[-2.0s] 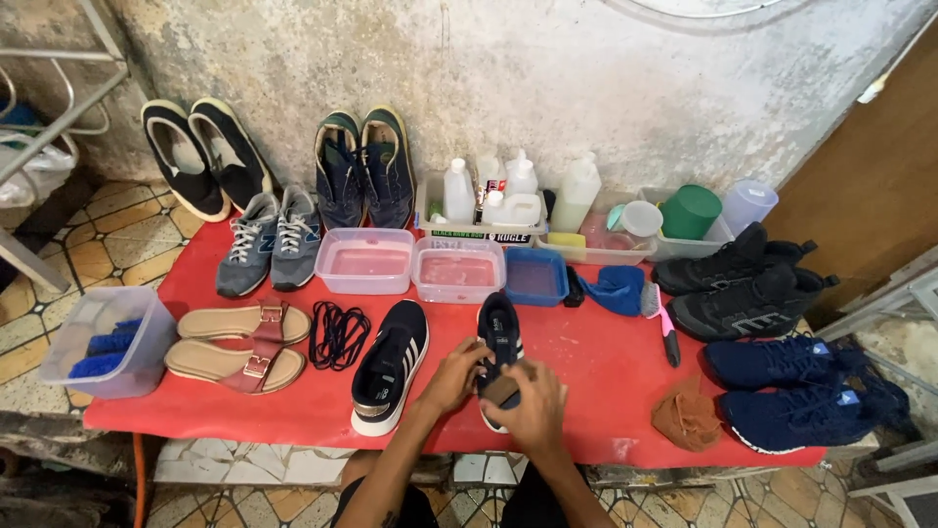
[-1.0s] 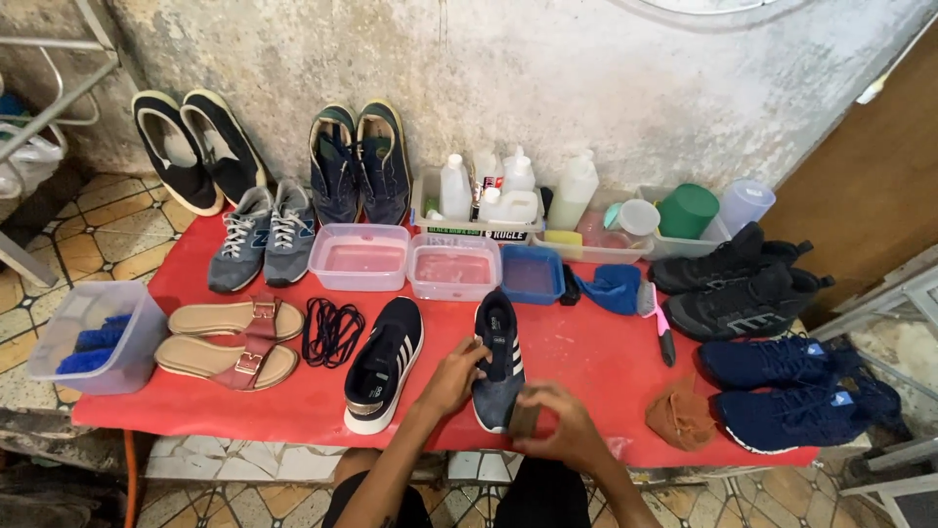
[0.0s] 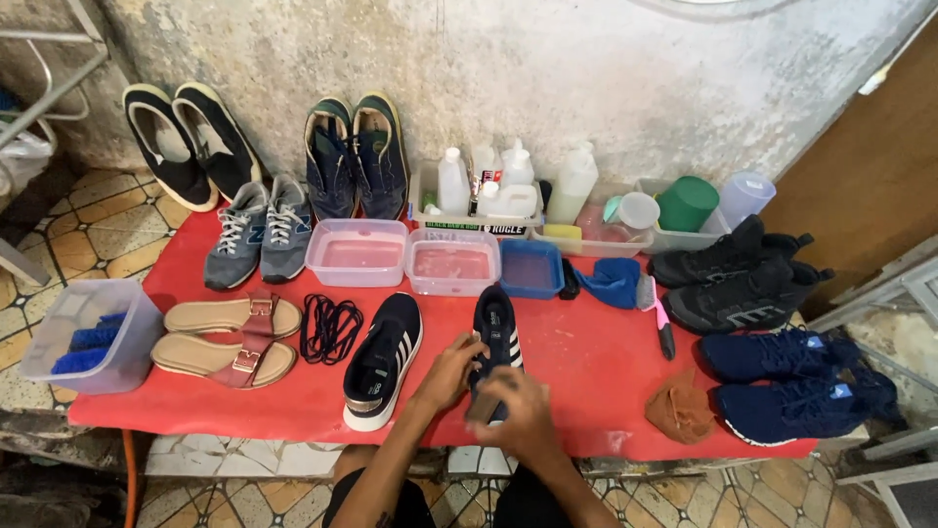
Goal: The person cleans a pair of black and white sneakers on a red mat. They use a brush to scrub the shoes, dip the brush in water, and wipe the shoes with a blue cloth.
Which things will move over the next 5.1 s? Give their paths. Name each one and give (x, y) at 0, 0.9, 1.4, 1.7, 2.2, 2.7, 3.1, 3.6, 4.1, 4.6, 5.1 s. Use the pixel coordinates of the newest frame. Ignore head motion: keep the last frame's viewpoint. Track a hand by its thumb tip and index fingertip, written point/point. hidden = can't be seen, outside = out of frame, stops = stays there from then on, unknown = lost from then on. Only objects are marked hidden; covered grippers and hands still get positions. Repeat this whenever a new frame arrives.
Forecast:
wooden shoe brush: (484, 406) (508, 391) (508, 417) (519, 413) (516, 416) (548, 402) (578, 388) stops
blue cloth: (611, 282) (611, 282) (611, 282) (611, 282) (611, 282) (611, 282) (611, 282) (613, 270) (606, 296) (532, 383) (514, 418)
right hand: (471, 428)/(480, 391) (493, 407)/(512, 379) (498, 446)/(504, 405) (506, 440)/(516, 399) (506, 445)/(512, 402) (537, 427)/(552, 387) (559, 393)/(587, 369) (594, 291)/(608, 258) (648, 271)/(642, 277) (507, 385)/(511, 354) (532, 444)/(508, 409)

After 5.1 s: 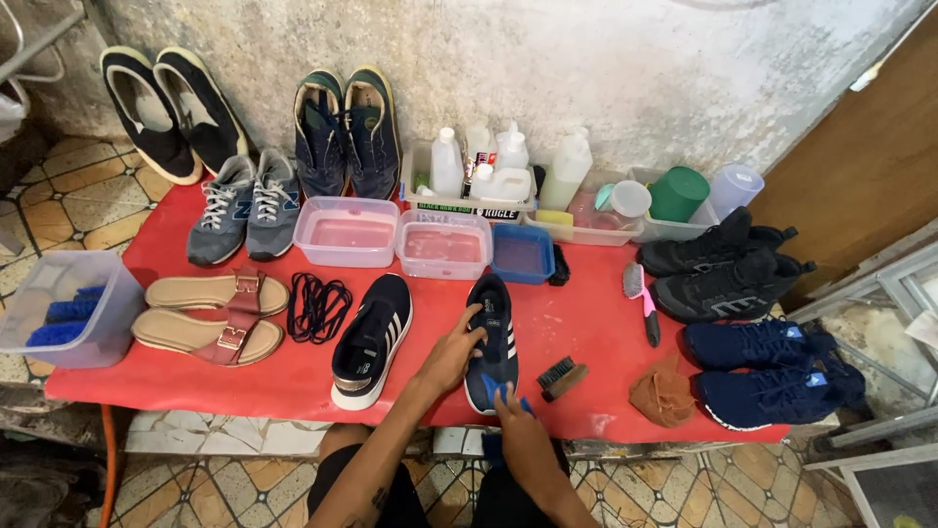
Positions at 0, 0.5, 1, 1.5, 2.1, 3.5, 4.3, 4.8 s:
blue cloth: (501, 402) (491, 378) (486, 396) (492, 368) (495, 396) (492, 369) (490, 368) (484, 377)
right hand: (519, 427)/(496, 392) (479, 396)/(504, 349) (503, 415)/(486, 398) (472, 391)/(473, 357) (531, 427)/(496, 398) (516, 400)/(495, 367) (511, 398)/(497, 365) (502, 387)/(489, 353)

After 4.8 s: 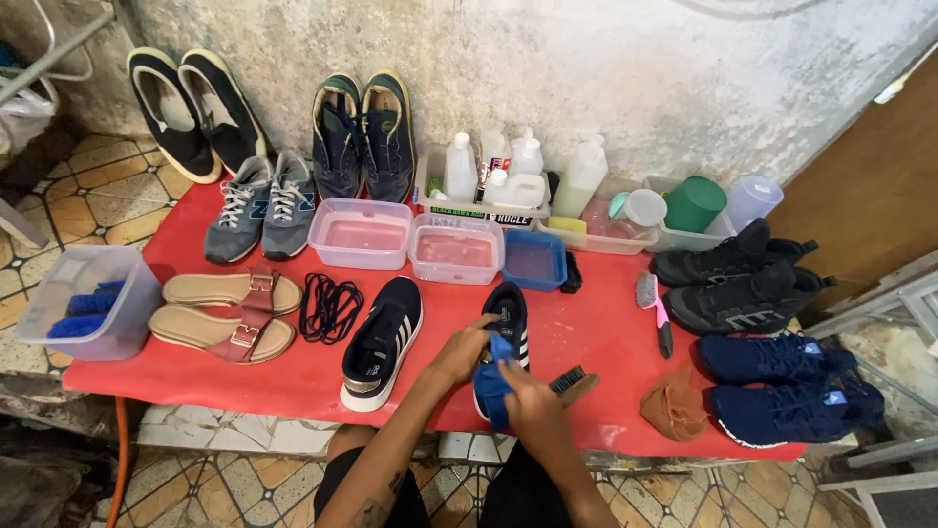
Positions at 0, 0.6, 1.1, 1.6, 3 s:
blue cloth: (494, 383) (488, 403) (471, 404) (528, 363) (494, 425)
right hand: (512, 393)/(500, 359) (513, 417)/(485, 394) (502, 418)/(475, 388) (546, 372)/(539, 344) (522, 439)/(492, 412)

